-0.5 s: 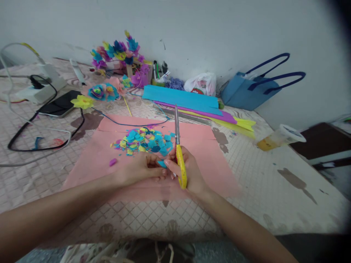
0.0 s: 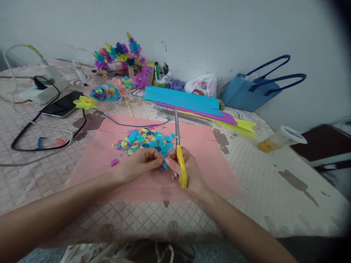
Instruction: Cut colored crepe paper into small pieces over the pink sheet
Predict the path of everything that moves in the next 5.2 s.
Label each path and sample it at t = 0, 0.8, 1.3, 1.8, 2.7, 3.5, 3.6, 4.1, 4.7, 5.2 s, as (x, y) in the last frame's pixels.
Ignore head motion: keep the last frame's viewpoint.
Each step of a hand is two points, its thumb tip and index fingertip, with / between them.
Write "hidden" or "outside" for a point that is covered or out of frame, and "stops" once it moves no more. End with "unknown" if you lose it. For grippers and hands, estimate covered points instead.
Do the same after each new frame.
yellow-handled scissors: (179, 148) (176, 149) (172, 159) (167, 161) (167, 162) (166, 162) (166, 161) (166, 162) (176, 147) (175, 151)
small blue crepe paper piece: (164, 164) (164, 159) (155, 140) (146, 129) (146, 131) (146, 131) (146, 131) (147, 131) (161, 165) (162, 170)
left hand: (166, 161)/(161, 165) (165, 161)/(162, 162) (155, 139)/(150, 143) (148, 129)/(142, 132) (148, 131)/(143, 134) (148, 131)/(143, 134) (149, 131)/(143, 134) (149, 131)/(144, 134) (164, 167)/(160, 167) (164, 171)/(161, 173)
right hand: (165, 160)/(172, 157) (163, 163)/(171, 157) (164, 165)/(169, 169) (158, 173)/(168, 175) (159, 171)/(166, 173) (156, 169)/(168, 172) (158, 169)/(168, 172) (158, 172)/(168, 173) (163, 164)/(170, 162) (161, 169)/(168, 162)

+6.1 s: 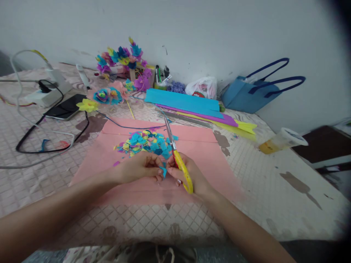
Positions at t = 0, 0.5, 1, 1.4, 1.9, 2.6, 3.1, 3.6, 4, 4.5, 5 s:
yellow-handled scissors: (175, 153) (174, 152) (174, 151) (174, 152) (173, 153) (176, 151) (181, 147) stops
small blue crepe paper piece: (164, 172) (164, 171) (164, 171) (164, 172) (164, 170) (164, 165) (166, 164) (166, 163) (166, 163) (166, 163) (166, 166)
left hand: (166, 174)/(163, 174) (167, 173)/(163, 174) (168, 172)/(162, 173) (166, 174)/(163, 172) (169, 164)/(165, 165) (168, 165)/(164, 162) (165, 164)/(161, 160) (159, 165)/(165, 164) (162, 166)/(168, 164) (163, 162)/(164, 164) (163, 166)/(166, 166)
right hand: (165, 172)/(170, 164) (165, 171)/(170, 164) (165, 169)/(170, 164) (164, 171)/(170, 164) (162, 169)/(169, 162) (164, 166)/(171, 160) (169, 162)/(175, 159) (171, 163)/(174, 160) stops

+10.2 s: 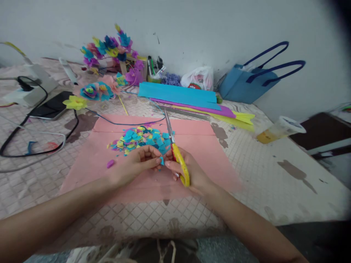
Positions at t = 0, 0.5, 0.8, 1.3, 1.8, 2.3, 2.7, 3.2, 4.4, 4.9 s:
left hand: (163, 160)/(159, 158) (164, 163)/(161, 159) (164, 165)/(162, 160) (166, 168)/(162, 164) (164, 159)/(162, 169) (167, 169)/(164, 173) (167, 176)/(165, 174) (166, 164)/(162, 169) (163, 158)/(160, 167) (164, 162)/(159, 166)

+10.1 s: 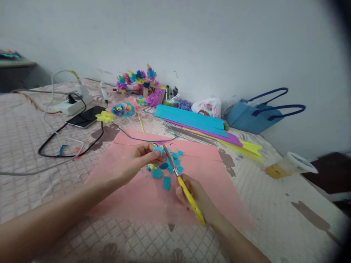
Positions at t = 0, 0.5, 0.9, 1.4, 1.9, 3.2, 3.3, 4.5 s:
small blue crepe paper piece: (159, 151) (158, 151) (158, 151) (158, 152) (157, 151) (154, 154) (153, 154) (151, 156)
left hand: (163, 151)/(159, 155) (163, 152)/(158, 156) (163, 152)/(158, 156) (161, 152)/(160, 157) (163, 154)/(157, 156) (157, 157)/(153, 157) (157, 157)/(152, 157) (156, 160)/(152, 160)
right hand: (170, 189)/(181, 192) (171, 192)/(180, 193) (172, 188)/(180, 193) (174, 192)/(180, 193) (179, 194)/(184, 193) (175, 194)/(180, 195) (174, 196)/(181, 196) (169, 195)/(183, 198)

